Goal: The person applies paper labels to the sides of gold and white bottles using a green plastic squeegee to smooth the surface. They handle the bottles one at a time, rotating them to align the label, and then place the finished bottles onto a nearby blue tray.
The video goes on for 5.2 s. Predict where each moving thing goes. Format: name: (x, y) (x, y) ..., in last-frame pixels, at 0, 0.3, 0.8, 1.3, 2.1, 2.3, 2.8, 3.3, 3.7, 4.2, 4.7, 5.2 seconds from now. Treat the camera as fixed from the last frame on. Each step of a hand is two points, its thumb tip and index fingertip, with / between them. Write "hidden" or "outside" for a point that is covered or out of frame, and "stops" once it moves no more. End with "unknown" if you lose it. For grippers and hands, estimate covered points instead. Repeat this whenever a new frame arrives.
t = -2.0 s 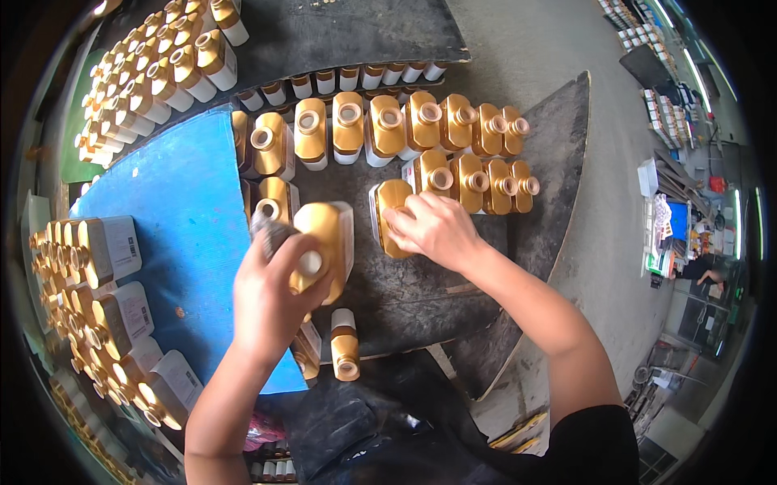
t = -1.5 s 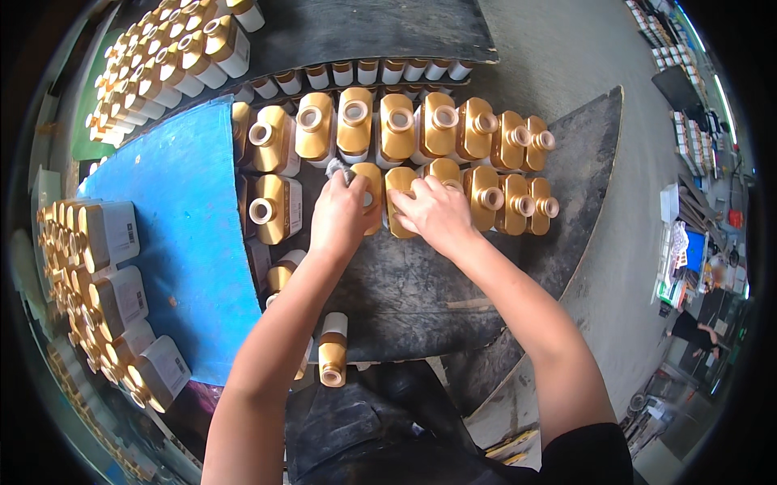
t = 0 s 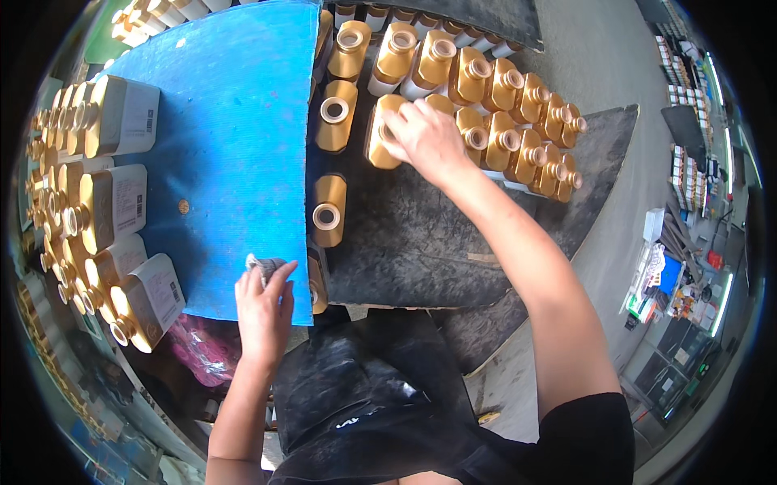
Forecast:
gold and white bottle: (328, 210) (328, 210) (324, 197) (330, 184) (336, 192) stops
gold and white bottle: (316, 283) (316, 283) (316, 283) (316, 283) (317, 274) (314, 267) (326, 265) (332, 274) stops
pair of gold and white bottles: (136, 289) (136, 289) (136, 289) (136, 289) (136, 289) (136, 289) (136, 289) (136, 289) (136, 289) (127, 287) (135, 285) (133, 330)
left hand: (286, 286)/(292, 262) (312, 315)/(316, 287) (305, 309)/(308, 282) (305, 303)/(313, 276) (309, 333)/(307, 287) (295, 333)/(301, 295) (287, 334)/(297, 298) (274, 332)/(269, 301) (161, 348)/(119, 287) (161, 344)/(133, 293) (151, 325)/(141, 315) (153, 380)/(132, 360)
right hand: (387, 135)/(395, 126) (385, 133)/(389, 104) (313, 221)/(323, 206) (324, 197)/(330, 194) (318, 316)/(313, 287) (307, 301)/(306, 292) (315, 296)/(316, 286) (374, 310)/(374, 278) (212, 267)/(185, 193) (85, 233)/(52, 180) (68, 211)/(64, 188) (67, 243)/(69, 237)

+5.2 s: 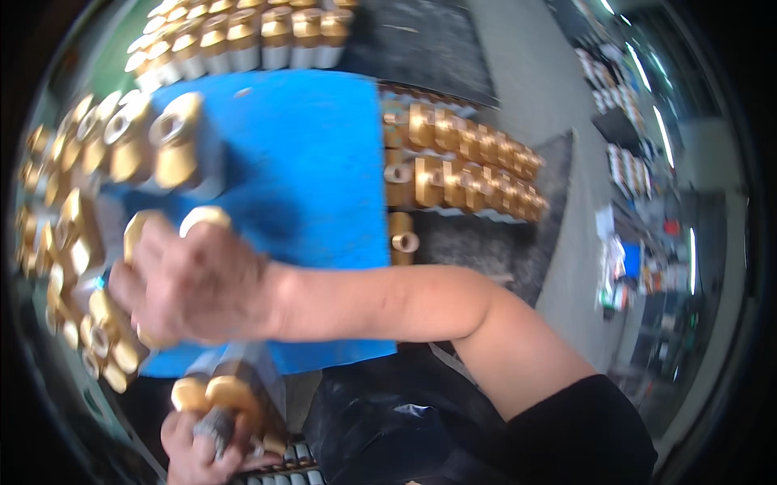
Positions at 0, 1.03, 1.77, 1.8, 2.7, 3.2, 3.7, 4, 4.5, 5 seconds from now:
pair of gold and white bottles: (228, 394) (509, 252) (495, 236) (494, 236) (489, 240) (494, 238) stops
pair of gold and white bottles: (180, 249) (515, 262) (513, 246) (513, 246) (516, 247) (515, 249) (521, 247) (527, 243) hidden hidden
left hand: (270, 444)/(249, 425) (519, 279)/(528, 261) (502, 258)/(511, 235) (501, 258)/(510, 235) (486, 264)/(494, 232) (490, 249)/(494, 238) (493, 249)/(493, 231) (482, 268)/(486, 246) (149, 196)/(135, 153) (112, 144)/(107, 101)
right hand: (155, 282)/(165, 272) (526, 270)/(531, 256) (525, 249)/(525, 238) (526, 249)/(525, 237) (524, 257)/(527, 234) (519, 256)/(524, 238) (528, 259)/(536, 232) (528, 262)/(534, 236) (300, 190)/(303, 98) (135, 160)/(123, 114)

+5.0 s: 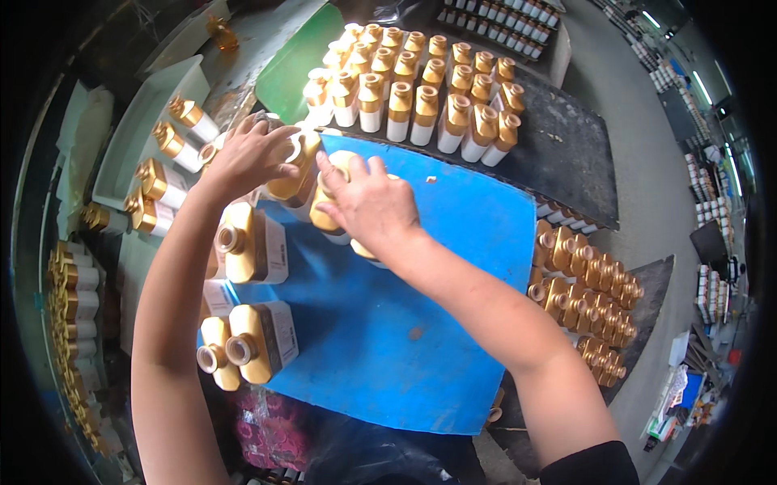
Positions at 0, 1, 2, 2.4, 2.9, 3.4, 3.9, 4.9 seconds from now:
pair of gold and white bottles: (356, 206) (560, 361) (589, 412) (588, 404) (589, 407) (591, 405) (591, 405) (584, 408)
pair of gold and white bottles: (279, 164) (316, 169) (589, 408) (574, 393) (572, 391) (570, 392) (562, 408) (552, 414)
left hand: (297, 176)/(295, 128) (290, 144)/(305, 122) (576, 433)/(594, 421) (567, 408)/(580, 396) (565, 410)/(581, 390) (558, 407)/(570, 393) (551, 429)/(561, 416) (537, 439)/(543, 425)
right hand: (324, 207)/(323, 159) (544, 385)/(569, 360) (586, 422)/(590, 416) (579, 419)/(588, 408) (577, 426)/(591, 403) (570, 412)/(581, 391) (568, 425)/(573, 415) (573, 422)/(582, 406)

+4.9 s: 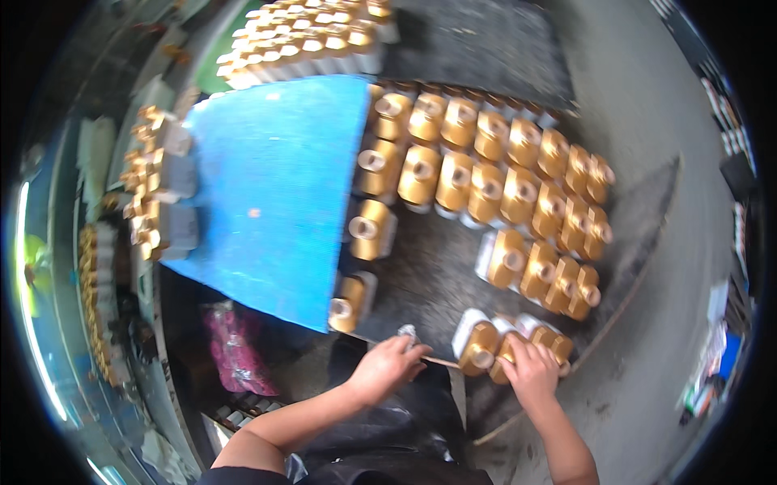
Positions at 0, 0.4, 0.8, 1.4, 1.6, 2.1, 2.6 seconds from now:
gold and white bottle: hidden (135, 240) (137, 237) (169, 246) (225, 255) (428, 239) (434, 234)
gold and white bottle: (170, 230) (170, 230) (170, 229) (204, 236) (342, 266) (463, 267) (475, 262)
left hand: (420, 367)/(427, 348) (219, 285)/(211, 261) (154, 250)/(145, 229) (167, 270)/(161, 250) (202, 287)/(198, 259) (419, 276)/(424, 250) (436, 262)/(444, 246)
right hand: (499, 360)/(512, 336) (350, 293)/(348, 263) (160, 242)/(152, 216) (176, 274)/(174, 242) (292, 297)/(305, 270) (455, 284)/(464, 262) (465, 275)/(474, 255)

